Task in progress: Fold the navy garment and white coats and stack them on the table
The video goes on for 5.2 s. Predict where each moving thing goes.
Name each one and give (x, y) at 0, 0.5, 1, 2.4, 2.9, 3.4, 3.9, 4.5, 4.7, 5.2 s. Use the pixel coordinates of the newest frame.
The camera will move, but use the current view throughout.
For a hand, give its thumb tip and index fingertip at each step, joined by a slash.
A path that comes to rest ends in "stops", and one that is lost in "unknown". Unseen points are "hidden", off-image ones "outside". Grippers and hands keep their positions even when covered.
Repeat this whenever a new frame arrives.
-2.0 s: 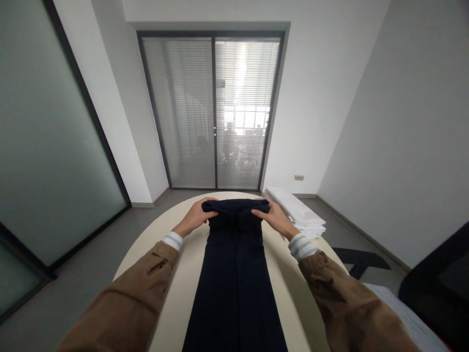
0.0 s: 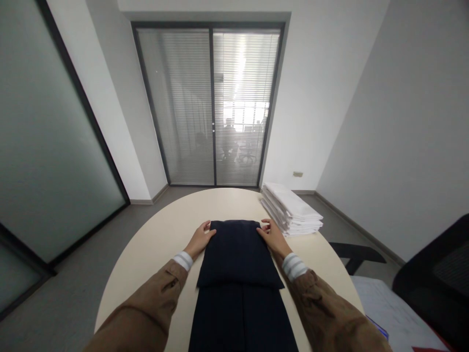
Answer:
navy garment: (240, 284) (240, 284) (239, 277) (240, 262) (240, 262) (242, 266) (241, 266) (240, 267) (241, 267) (239, 262)
left hand: (217, 229)/(213, 221) (220, 294)/(228, 255) (224, 265)/(229, 241) (216, 233)/(213, 229) (220, 236)/(219, 232) (213, 253)/(213, 259) (216, 268)/(216, 258) (216, 284)/(213, 261) (217, 284)/(224, 258) (231, 303)/(239, 278)
right hand: (258, 228)/(261, 221) (252, 270)/(248, 251) (248, 265)/(239, 242) (259, 234)/(264, 227) (260, 235)/(264, 232) (272, 260)/(264, 242) (270, 264)/(268, 245) (267, 284)/(262, 251) (266, 289)/(261, 263) (242, 321)/(233, 274)

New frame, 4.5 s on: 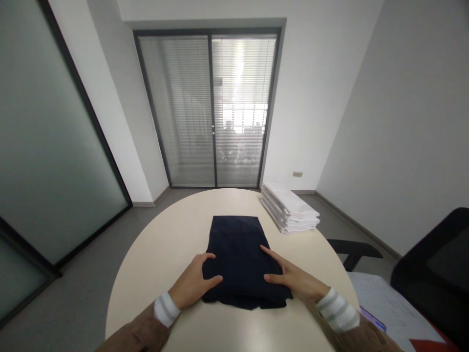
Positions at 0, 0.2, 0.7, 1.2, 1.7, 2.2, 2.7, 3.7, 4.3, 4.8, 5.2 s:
navy garment: (241, 262) (241, 262) (240, 257) (240, 265) (240, 265) (240, 267) (243, 269) (240, 261) (242, 268) (241, 273) (241, 273)
left hand: (218, 277)/(215, 256) (219, 277)/(225, 253) (233, 294)/(240, 272) (231, 260)/(233, 242) (221, 235)/(218, 222) (221, 234)/(212, 225) (226, 239)/(224, 231) (219, 244)/(220, 233) (217, 241)/(219, 234) unknown
right hand: (265, 276)/(261, 246) (265, 281)/(260, 257) (243, 308)/(234, 267) (244, 255)/(243, 237) (251, 237)/(255, 224) (255, 234)/(257, 219) (263, 235)/(263, 211) (263, 243)/(257, 228) (264, 244)/(262, 238) (270, 252)/(273, 251) (269, 254)/(273, 258)

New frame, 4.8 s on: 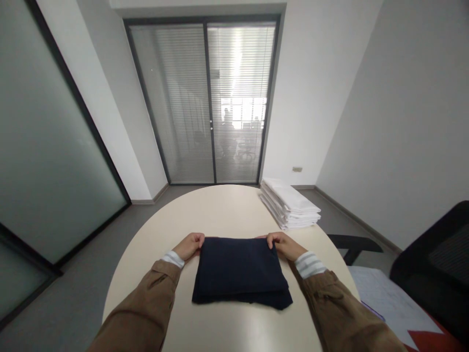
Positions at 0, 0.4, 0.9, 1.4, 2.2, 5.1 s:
navy garment: (240, 271) (239, 272) (239, 272) (241, 273) (244, 260) (280, 189)
right hand: (270, 249)/(273, 248) (269, 251)/(273, 255) (243, 258)/(238, 239) (254, 254)/(258, 238) (267, 248)/(264, 239) (272, 185)/(275, 183)

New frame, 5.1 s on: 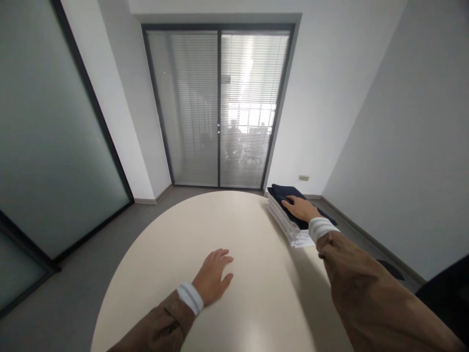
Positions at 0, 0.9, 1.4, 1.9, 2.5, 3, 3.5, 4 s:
navy garment: (292, 203) (303, 207) (303, 207) (303, 207) (303, 207) (293, 200) (244, 252) (258, 259)
left hand: (227, 275)/(232, 263) (235, 261)/(238, 248) stops
right hand: (283, 198)/(286, 196) (253, 259)/(253, 242) unknown

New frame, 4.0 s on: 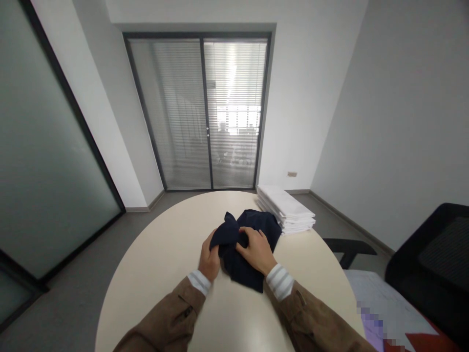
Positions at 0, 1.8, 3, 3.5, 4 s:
navy garment: (247, 244) (179, 249) (227, 243) stops
white coat: (287, 203) (257, 263) hidden (195, 301) (182, 307)
white coat: hidden (290, 208) (290, 208) (287, 209) (286, 180)
left hand: (218, 240)/(224, 231) (209, 256)/(208, 238) (213, 222)/(208, 211) unknown
right hand: (237, 241)/(238, 233) (270, 231)/(265, 225) (249, 176)/(220, 163) (278, 218)/(283, 213) (321, 169)/(311, 173)

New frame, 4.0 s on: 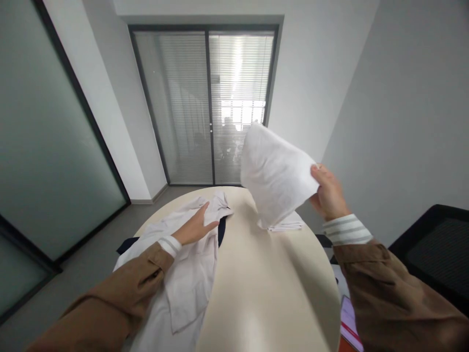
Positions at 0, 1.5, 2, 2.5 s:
white coat: (277, 176) hidden (137, 207) (182, 221)
white coat: (289, 221) (289, 221) (279, 208) (289, 203)
right hand: (309, 167)/(301, 170) (252, 200)/(243, 197) (276, 215)/(278, 216) (329, 186)/(323, 183)

